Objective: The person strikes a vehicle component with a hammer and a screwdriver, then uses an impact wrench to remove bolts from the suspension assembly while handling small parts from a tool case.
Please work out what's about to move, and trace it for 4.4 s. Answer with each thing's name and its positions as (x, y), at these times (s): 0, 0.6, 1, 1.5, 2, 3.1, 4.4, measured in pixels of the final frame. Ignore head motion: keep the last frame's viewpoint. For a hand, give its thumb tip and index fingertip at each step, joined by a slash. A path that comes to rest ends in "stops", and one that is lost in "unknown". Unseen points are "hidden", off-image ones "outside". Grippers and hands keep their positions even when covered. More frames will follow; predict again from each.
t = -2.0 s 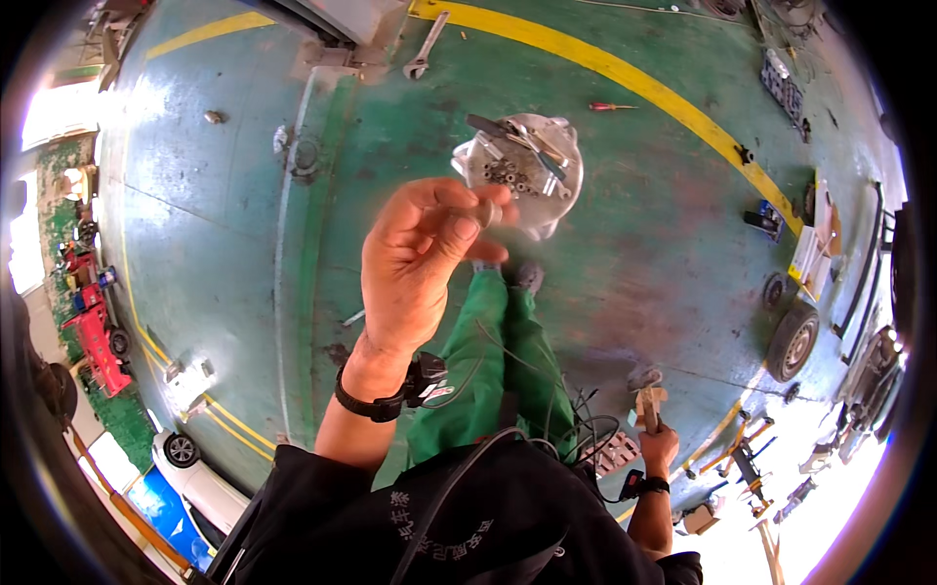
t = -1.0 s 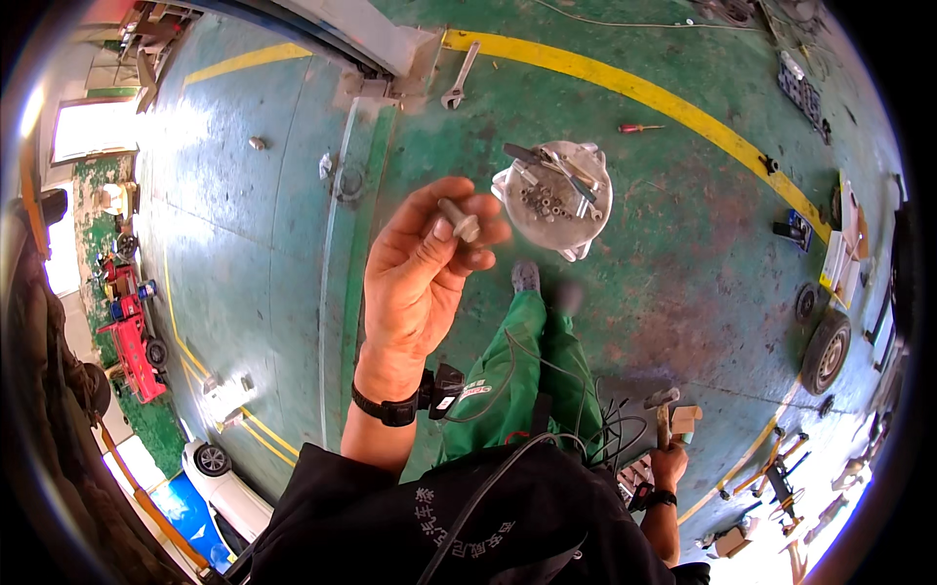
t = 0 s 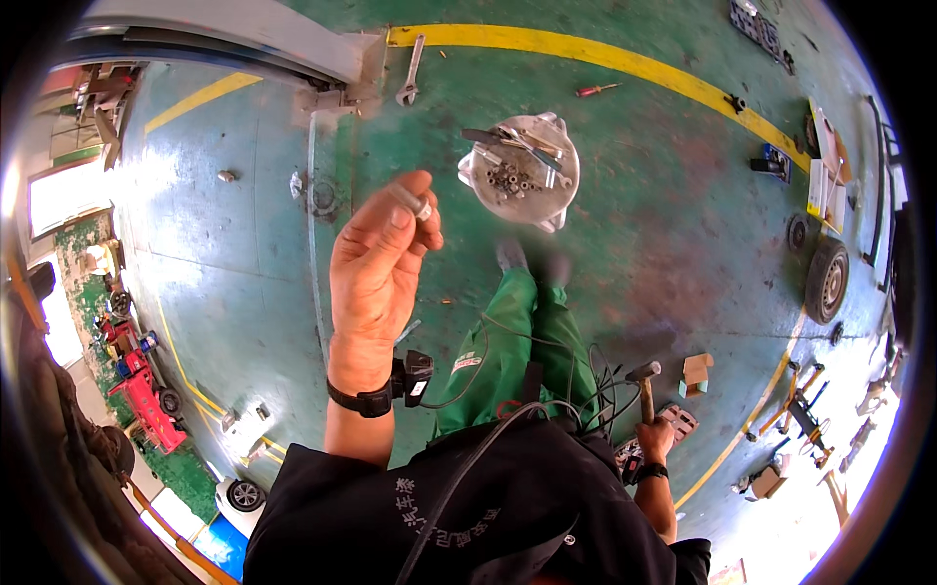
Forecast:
short silver hex bolt: (411, 202) (421, 186) (442, 185) (461, 183) hidden hidden hidden
wooden-handled hammer: (646, 392) (631, 391) (629, 399) (628, 402) (626, 419) (732, 396) (755, 532)
large dark-handled flat screwdriver: (489, 139) (489, 139) (489, 139) (489, 139) (489, 139) hidden (791, 497)
left hand: (400, 208)/(421, 177) (399, 208)/(429, 171) (435, 202)/(457, 168) (426, 182)/(467, 167) (503, 200)/(505, 201) (744, 242)/(740, 244) (793, 483)/(782, 484)
right hand: (644, 426)/(651, 421) (626, 423)/(634, 419) (622, 434)/(628, 429) (623, 436)/(629, 432) (617, 450)/(623, 448) (717, 416)/(713, 421) (774, 513)/(763, 519)

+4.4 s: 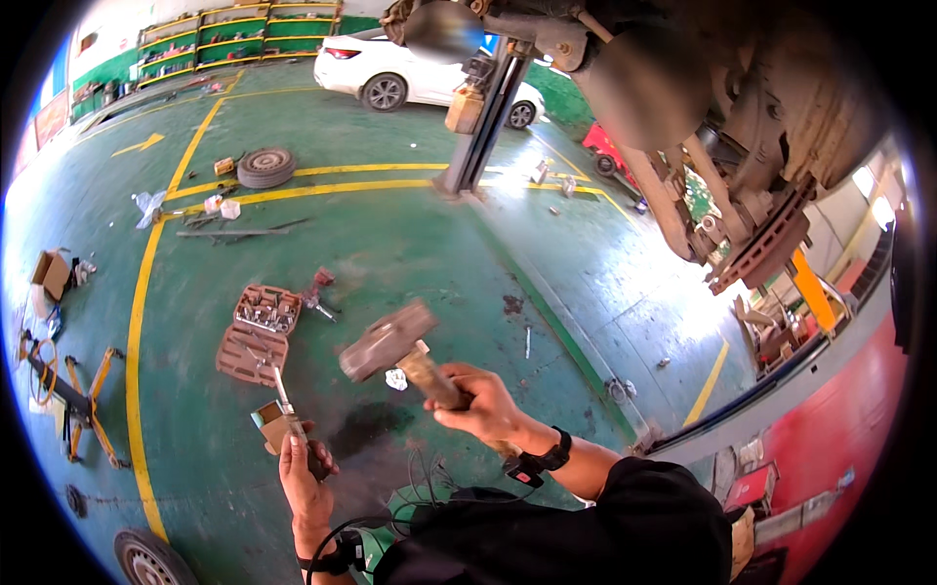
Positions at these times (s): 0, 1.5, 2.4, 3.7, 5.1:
wooden-handled hammer: (419, 369) (594, 491) (665, 272) (591, 393) (597, 287)
large dark-handled flat screwdriver: (291, 418) (608, 244) (504, 290) (670, 220) (725, 240)
left hand: (294, 436)/(309, 424) (628, 259)/(639, 236) (399, 301)/(408, 277) (625, 212)/(639, 200) (628, 216)/(621, 196)
right hand: (439, 412)/(432, 395) (576, 496)/(589, 496) (648, 302)/(679, 303) (585, 400)/(602, 404) (654, 266)/(649, 264)

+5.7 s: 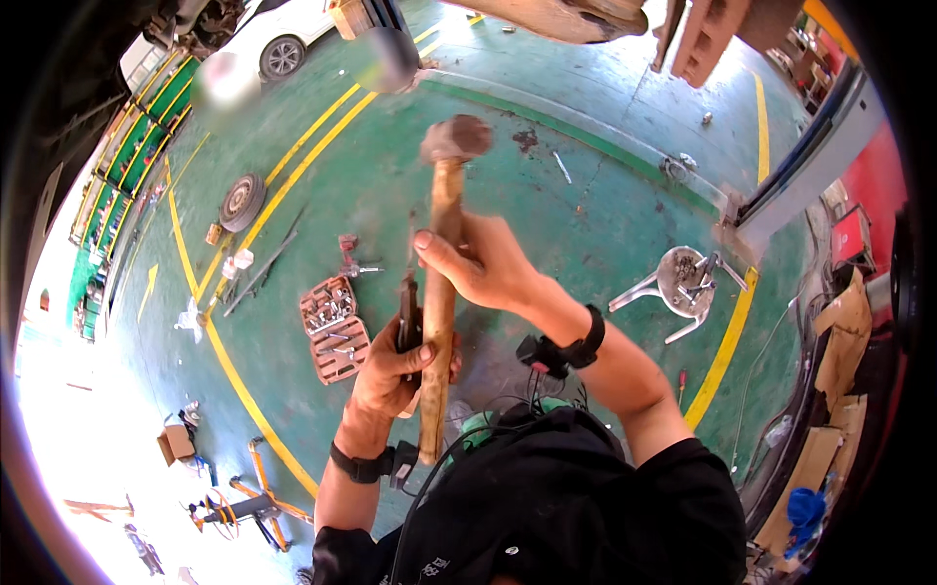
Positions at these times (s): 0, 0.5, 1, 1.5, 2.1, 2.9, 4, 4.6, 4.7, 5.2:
wooden-handled hammer: (444, 234) (357, 388) (325, 503) (349, 533) (341, 473) (327, 384) (311, 152) (284, 87) (271, 83) (208, 64)
large dark-handled flat screwdriver: (408, 307) (366, 434) (345, 502) (335, 540) (324, 474) (308, 386) (274, 199) (223, 89) (222, 80) (227, 81)
left hand: (432, 350)/(438, 314) (362, 381)/(367, 378) (309, 498)/(316, 490) (338, 533)/(347, 524) (326, 479)/(345, 477) (315, 389)/(324, 390) (274, 205)/(276, 211) (222, 105)/(223, 96) (221, 96)/(223, 87) (217, 93)/(228, 84)
right hand: (423, 241)/(434, 256) outside (594, 30)/(578, 21) (514, 292)/(508, 299) (481, 327)/(478, 328) (430, 297)/(428, 303) (308, 144)/(311, 147) (284, 96)/(285, 98) (274, 90)/(275, 90) (216, 68)/(220, 71)

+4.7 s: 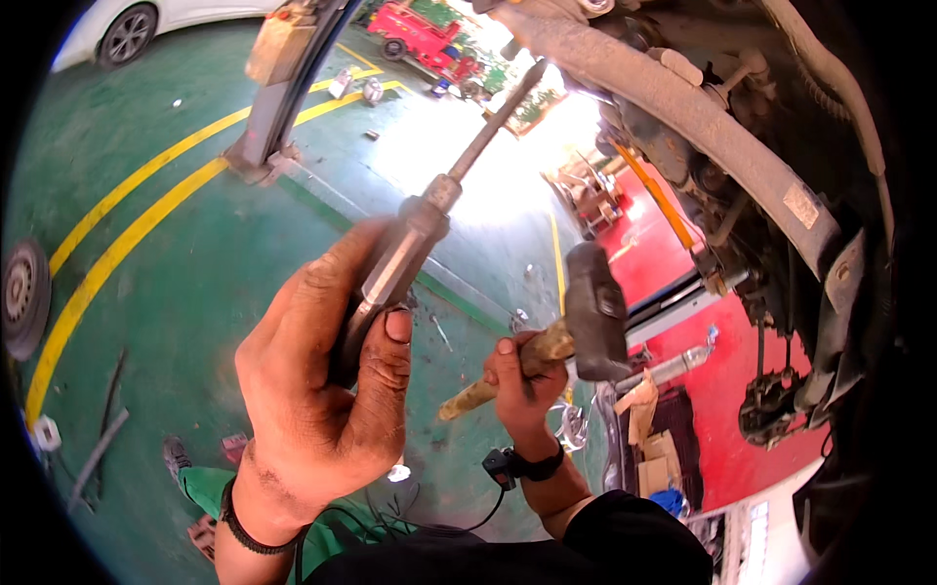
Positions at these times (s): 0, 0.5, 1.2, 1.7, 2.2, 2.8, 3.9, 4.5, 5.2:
wooden-handled hammer: (546, 348) (609, 152) (542, 118) (574, 186) (536, 117) (546, 123) outside hidden outside
large dark-handled flat screwdriver: (426, 216) (314, 167) (248, 121) (237, 102) (232, 100) (257, 94) (661, 68) (717, 64) (743, 83)
left hand: (384, 314)/(374, 239) (240, 205)/(279, 171) (177, 136)/(231, 120) (167, 112)/(218, 102) (163, 108)/(218, 103) (170, 93)/(243, 93) (742, 68)/(754, 122) (783, 70)/(786, 115) (811, 95)/(803, 126)
right hand: (501, 345)/(509, 348) (469, 131)/(465, 166) (474, 87)/(461, 104) (465, 98)/(446, 116) (468, 84)/(452, 105) (468, 98)/(457, 118) (334, 523)/(345, 566) (361, 504)/(378, 559) (598, 537)/(542, 557)

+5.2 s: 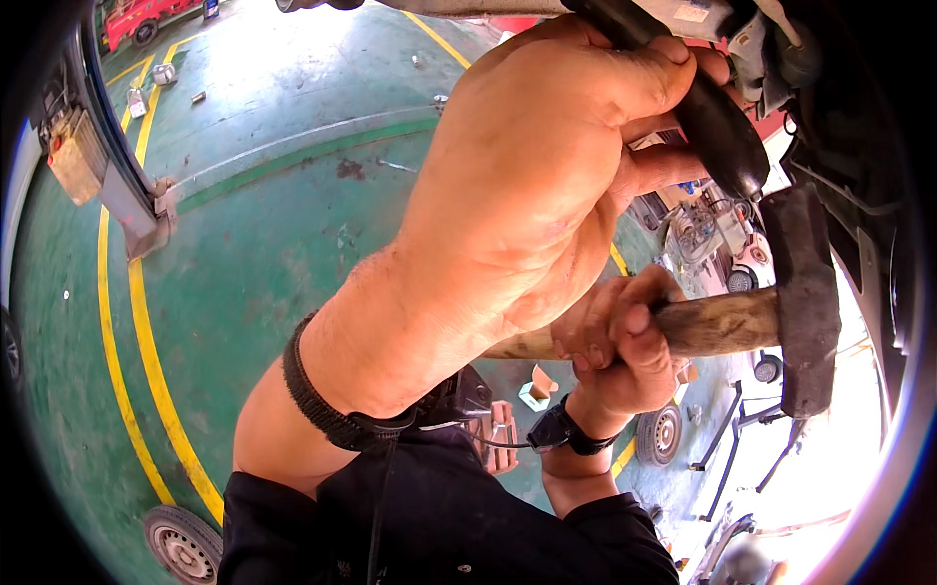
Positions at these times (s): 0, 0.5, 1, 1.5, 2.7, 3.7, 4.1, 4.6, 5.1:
wooden-handled hammer: (703, 325) (691, 349) (716, 379) (724, 337) (752, 230) (711, 222) (678, 304) (455, 395) (427, 443)
large dark-handled flat screwdriver: (659, 58) (663, 71) (703, 77) (734, 70) (647, 94) (588, 115) (590, 185) (391, 373) (346, 347)
left hand: (718, 114)/(707, 80) (720, 100)/(707, 74) (728, 103)/(717, 84) (734, 91)/(722, 76) (641, 36)/(640, 49) outside (334, 118)/(348, 126) (368, 351)/(398, 366) (364, 327)/(357, 339)
right hand: (642, 312)/(627, 321) (610, 334)/(615, 341) (623, 343)/(627, 343) (653, 313)/(646, 317) (744, 183)/(673, 117) (697, 144)/(658, 157) (680, 270)/(644, 241) (438, 381)/(432, 382) (468, 399)/(466, 405)

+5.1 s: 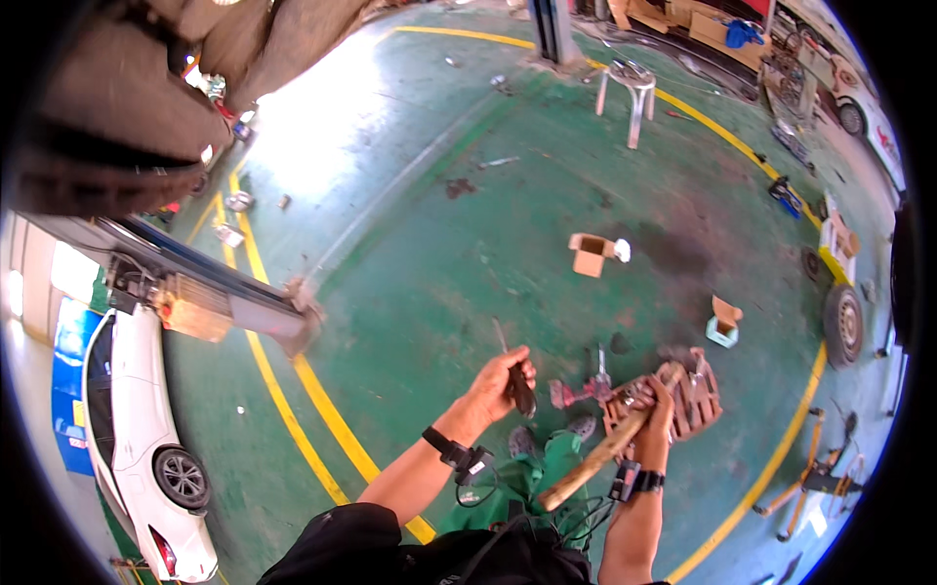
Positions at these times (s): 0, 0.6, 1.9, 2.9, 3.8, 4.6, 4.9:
wooden-handled hammer: (622, 434) (642, 490) (584, 358) (589, 293) stops
large dark-handled flat screwdriver: (514, 376) (526, 349) (573, 253) (612, 265) hidden hidden hidden
left hand: (527, 348)/(524, 363) (526, 339)/(521, 346) (570, 266)/(566, 269) (447, 285)/(446, 286) (331, 317)/(337, 322) (298, 403)/(308, 410) (305, 427)/(313, 431)
right hand: (654, 378)/(653, 386) (655, 486)/(656, 493) (601, 352)/(599, 353) (597, 350)/(594, 348) (594, 353)/(588, 351) (412, 5)/outside outside

